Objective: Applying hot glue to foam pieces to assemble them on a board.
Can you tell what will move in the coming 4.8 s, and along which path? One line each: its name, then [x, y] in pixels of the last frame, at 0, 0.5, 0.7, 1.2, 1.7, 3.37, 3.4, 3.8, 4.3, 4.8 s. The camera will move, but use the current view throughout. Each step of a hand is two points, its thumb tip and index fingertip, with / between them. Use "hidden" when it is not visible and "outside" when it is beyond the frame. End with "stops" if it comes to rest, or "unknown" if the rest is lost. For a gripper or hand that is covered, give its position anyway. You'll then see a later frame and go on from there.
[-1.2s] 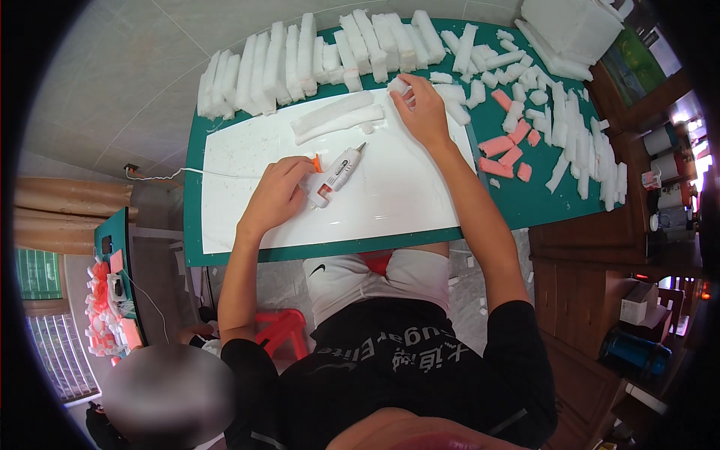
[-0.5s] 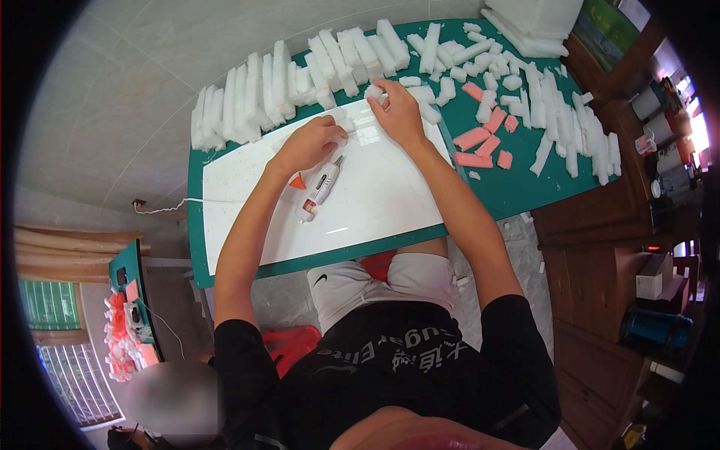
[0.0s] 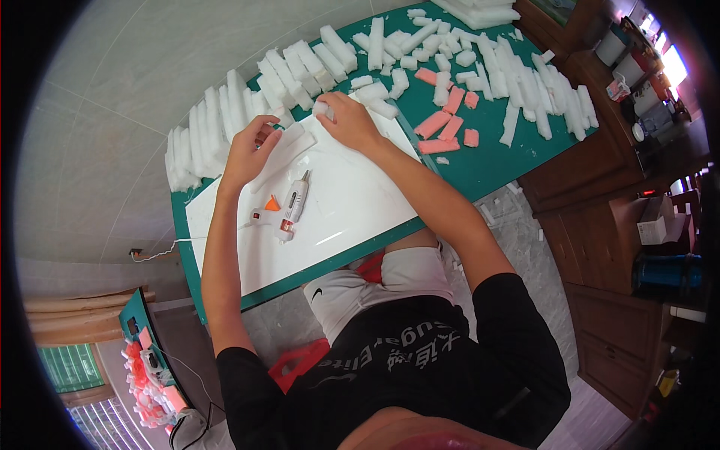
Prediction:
white hot glue gun with orange trigger: [294, 204] [294, 204] [294, 204] [291, 207] [286, 206] [287, 162] stops
small white foam block: [322, 109] [320, 113] [316, 115] [312, 124] [314, 121] [320, 120] stops
left hand: [277, 133]/[276, 122] [278, 118]/[279, 91] [253, 197]/[258, 180] [262, 226]/[273, 198] [260, 222]/[271, 199] [286, 176]/[277, 161] stops
right hand: [318, 115]/[319, 98] [317, 118]/[318, 103] [314, 120]/[315, 105] [313, 131]/[308, 115] [312, 129]/[308, 115] [318, 134]/[320, 115] stops

